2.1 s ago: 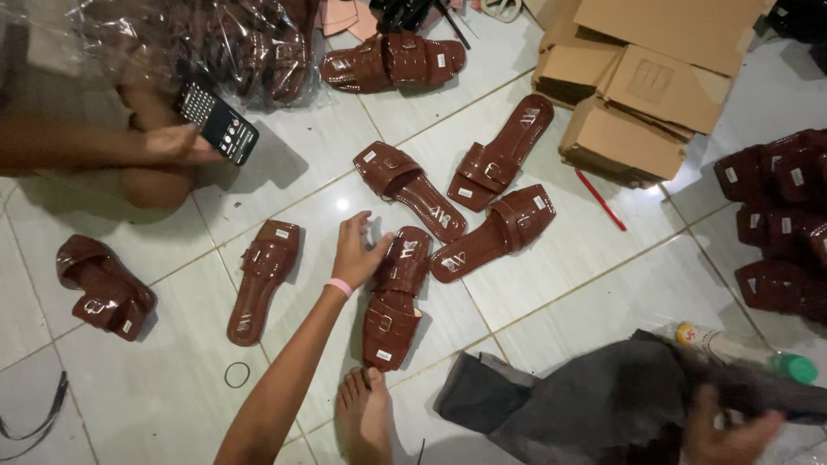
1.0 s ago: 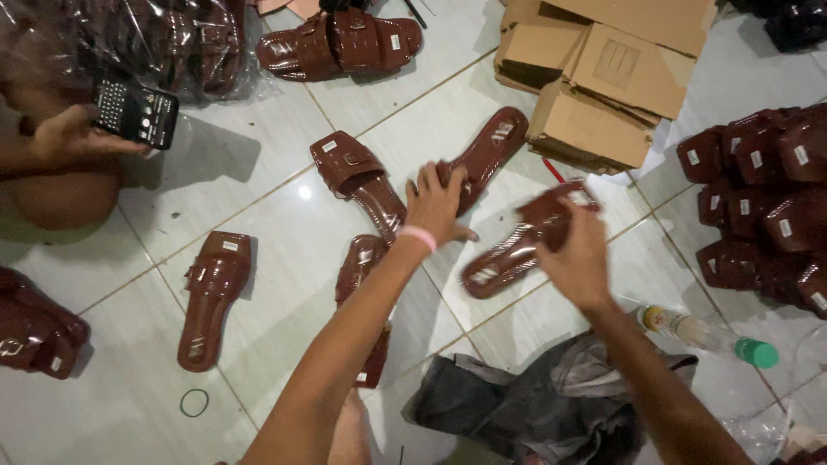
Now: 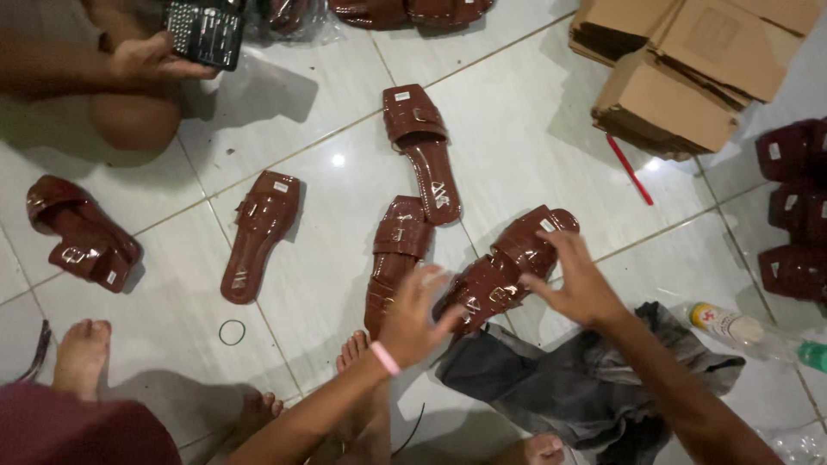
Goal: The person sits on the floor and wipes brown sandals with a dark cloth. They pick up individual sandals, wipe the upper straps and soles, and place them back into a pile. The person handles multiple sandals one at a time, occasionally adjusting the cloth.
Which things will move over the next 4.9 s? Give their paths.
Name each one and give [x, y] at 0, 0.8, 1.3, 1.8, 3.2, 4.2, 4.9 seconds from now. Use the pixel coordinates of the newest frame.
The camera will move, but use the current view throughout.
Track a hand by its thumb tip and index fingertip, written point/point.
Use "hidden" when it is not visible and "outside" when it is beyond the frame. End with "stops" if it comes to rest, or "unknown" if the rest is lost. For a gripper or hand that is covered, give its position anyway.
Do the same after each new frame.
brown sandal with square buckle: [486, 287] [486, 287] [486, 287] [486, 287] hidden [483, 253] [483, 240]
brown sandal with square buckle: [527, 248] [544, 258] [544, 258] [544, 258] [544, 258] [524, 215] [512, 194]
brown sandal with square buckle: [421, 152] [421, 152] [421, 152] [429, 182] [469, 241] [491, 158] [465, 154]
brown sandal with square buckle: [261, 235] [261, 235] [270, 248] [286, 213] [440, 181] [438, 184] [429, 211]
nested pair of brown buckle sandals: [397, 262] [397, 262] [397, 262] [397, 262] [397, 262] [342, 195] [406, 176]
left hand: [463, 308]/[444, 267] [331, 275]/[292, 244] [290, 273]/[261, 258] [305, 257]/[289, 219] [435, 206]/[437, 192] [345, 205]/[305, 162] [398, 194]/[382, 143]
right hand: [526, 280]/[542, 232] [461, 233]/[461, 193] [437, 248]/[435, 222] [440, 198]/[461, 143] [502, 288]/[494, 256] [512, 234]/[548, 224] [509, 219]/[533, 194]

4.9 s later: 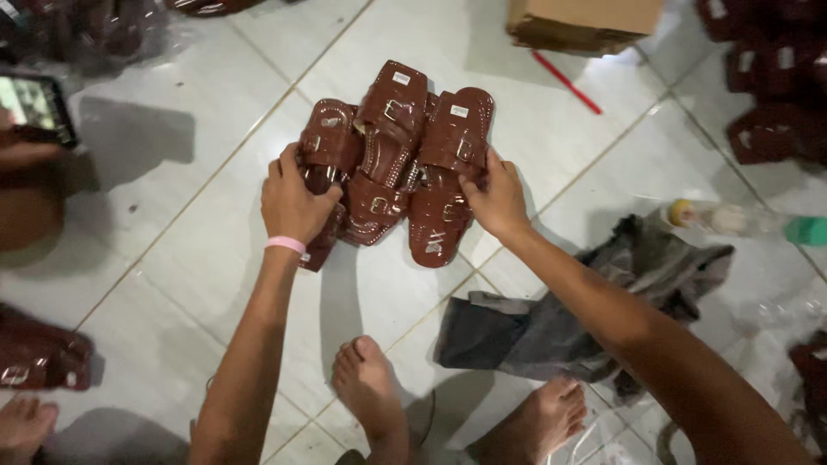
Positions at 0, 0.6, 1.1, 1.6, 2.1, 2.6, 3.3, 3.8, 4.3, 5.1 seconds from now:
brown sandal with square buckle: [441, 209] [242, 264] hidden hidden hidden hidden hidden hidden hidden hidden
brown sandal with square buckle: [455, 150] [238, 208] hidden hidden hidden hidden hidden hidden hidden hidden
brown sandal with square buckle: [392, 123] [177, 203] hidden hidden hidden hidden hidden hidden hidden hidden
brown sandal with square buckle: [376, 198] [180, 258] hidden hidden hidden hidden hidden hidden hidden hidden
nested pair of brown buckle sandals: [323, 178] [119, 239] hidden hidden hidden hidden hidden hidden hidden hidden
dark grey cloth: [581, 323] [581, 323] [571, 316] [679, 360] [679, 365] [705, 385] [729, 349] [766, 343] [766, 343] [693, 304]
left hand: [336, 191]/[297, 144] [132, 256]/[96, 230] [459, 339]/[473, 310] [599, 296]/[621, 282] [566, 232]/[585, 202] [483, 195]/[506, 154] [440, 137]/[443, 116] [573, 247]/[585, 227] [633, 272]/[631, 276] [672, 244]/[654, 256]
right hand: [461, 177]/[477, 142] [244, 264]/[232, 231] [571, 307]/[574, 263] [800, 409]/[813, 409] outside outside outside outside/[812, 432] [680, 400]/[733, 342] [678, 322]/[644, 321]

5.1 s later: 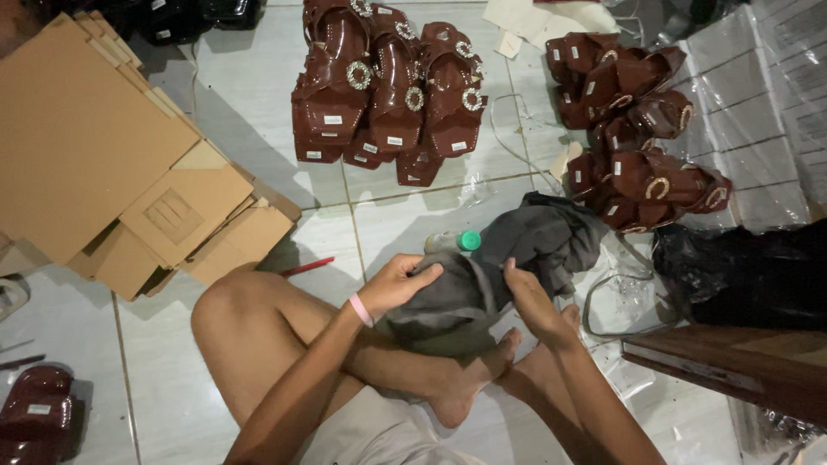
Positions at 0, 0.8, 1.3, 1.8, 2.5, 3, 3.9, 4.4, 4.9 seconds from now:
dark grey cloth: [491, 278] [478, 293] [480, 284] [479, 280] [492, 274] [485, 275] [503, 293] [502, 293] [489, 281]
left hand: [440, 271]/[445, 278] [416, 283]/[413, 286] [437, 319]/[434, 310] [359, 206]/[358, 200] [368, 46]/[318, 36] [331, 31]/[296, 26] [452, 345]/[454, 317] [436, 330]/[431, 313] [424, 334]/[441, 291]
right hand: [509, 274]/[500, 285] [505, 341]/[486, 327] [518, 280]/[522, 261] [458, 255]/[480, 239] [446, 238]/[464, 228] [508, 243]/[507, 252] [549, 336]/[542, 336] [591, 310]/[583, 301] [458, 351]/[447, 296]

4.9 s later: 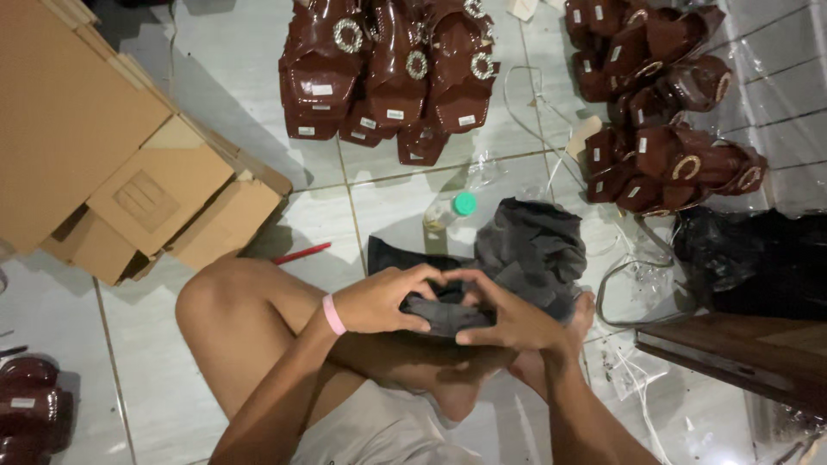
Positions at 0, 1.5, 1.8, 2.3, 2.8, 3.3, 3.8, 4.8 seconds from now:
dark grey cloth: [498, 271] [492, 278] [503, 264] [502, 267] [500, 257] [484, 269] [499, 265] [505, 243]
clear bottle with green cap: [448, 213] [448, 213] [448, 213] [448, 213] [448, 213] [498, 222] [565, 257] [561, 153]
brown sandal with rhinestone ring: [324, 49] [324, 49] [324, 49] [324, 49] [324, 42] [311, 30] [290, 75] [384, 218]
brown sandal with rhinestone ring: hidden hidden hidden hidden hidden outside outside [388, 279]
left hand: [426, 327]/[445, 281] [447, 303]/[450, 294] [468, 318]/[477, 304] [350, 179]/[344, 169] [354, 10]/outside outside [328, 24]/outside [397, 224]/[384, 200]
right hand: [462, 345]/[451, 285] [481, 354]/[490, 300] [500, 290]/[498, 273] [447, 216]/[471, 203] [445, 208]/[468, 195] [533, 220]/[538, 225] [571, 259]/[572, 275] [543, 203]/[565, 194]

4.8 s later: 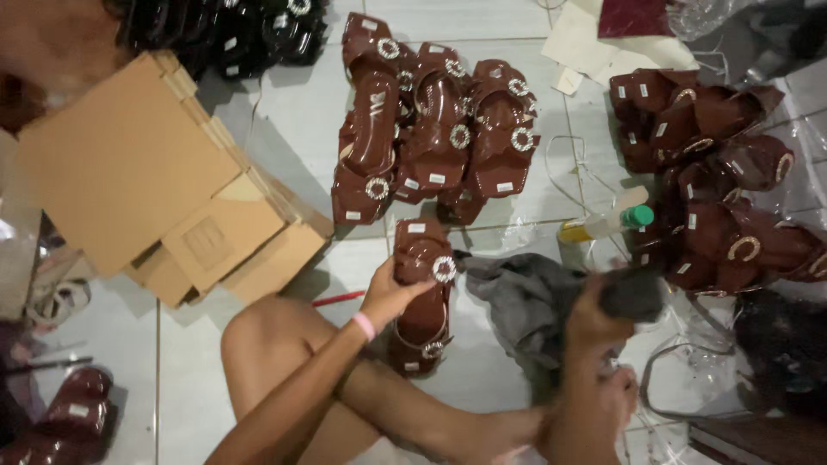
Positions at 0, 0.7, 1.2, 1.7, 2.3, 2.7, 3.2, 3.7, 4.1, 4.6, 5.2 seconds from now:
dark grey cloth: [543, 310] [561, 327] [567, 325] [551, 329] [548, 330] [535, 328] [534, 321] stops
brown sandal with rhinestone ring: [421, 274] [407, 217] [426, 272] [422, 262] [420, 259] [418, 257] [426, 263] [425, 264] [426, 266] [428, 270] [419, 261]
brown sandal with rhinestone ring: [419, 338] [432, 288] stops
left hand: [433, 281]/[422, 256] [401, 221]/[391, 182] [394, 228]/[453, 241] [397, 219]/[446, 239] [401, 225]/[442, 237] [400, 221]/[439, 232] [415, 225]/[448, 234] [420, 227]/[440, 220] [425, 233]/[441, 223] [426, 233]/[444, 222] [409, 228]/[440, 246]
right hand: [585, 273]/[609, 265] [486, 337]/[497, 329] [532, 349]/[543, 343] [578, 367]/[599, 345] [611, 331]/[582, 307] [571, 335]/[584, 317] [445, 377]/[450, 372] [442, 373]/[447, 367] [442, 373]/[448, 368] [445, 363]/[450, 358] [434, 382]/[437, 373]

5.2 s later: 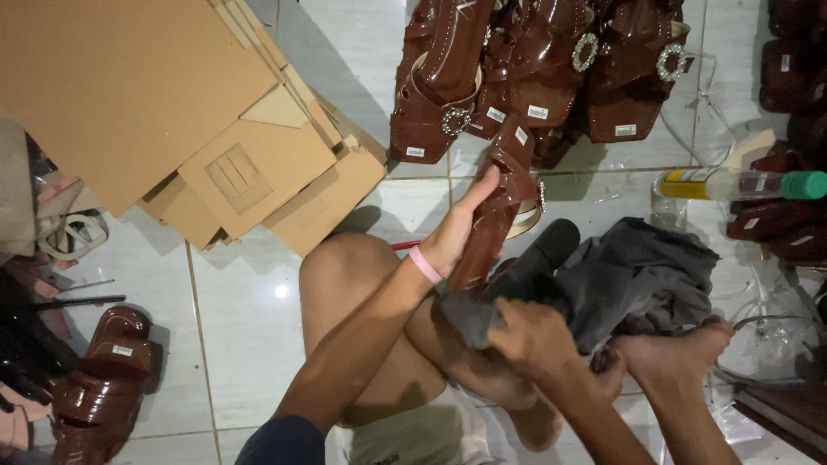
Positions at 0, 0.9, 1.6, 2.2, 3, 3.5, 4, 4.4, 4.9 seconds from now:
dark grey cloth: [620, 287] [629, 286] [622, 290] [635, 284] [622, 289] [621, 289] [629, 283] [639, 280] [636, 282]
brown sandal with rhinestone ring: [496, 209] [487, 211] [478, 198] [490, 197] [474, 188] [470, 184] [493, 197] stops
left hand: [491, 169]/[521, 192] [447, 149]/[522, 172] [433, 137]/[518, 156] [455, 155]/[498, 155] [430, 144]/[493, 156] [423, 145]/[481, 150] [459, 168]/[504, 165] [470, 169]/[514, 168] [458, 162]/[505, 166]
right hand: [496, 339]/[501, 331] [513, 309]/[522, 303] [494, 352]/[495, 338] [507, 266]/[511, 249] [487, 347]/[489, 334] [503, 340]/[505, 326] [486, 268]/[499, 270] [500, 258]/[506, 250] [496, 287]/[509, 291]

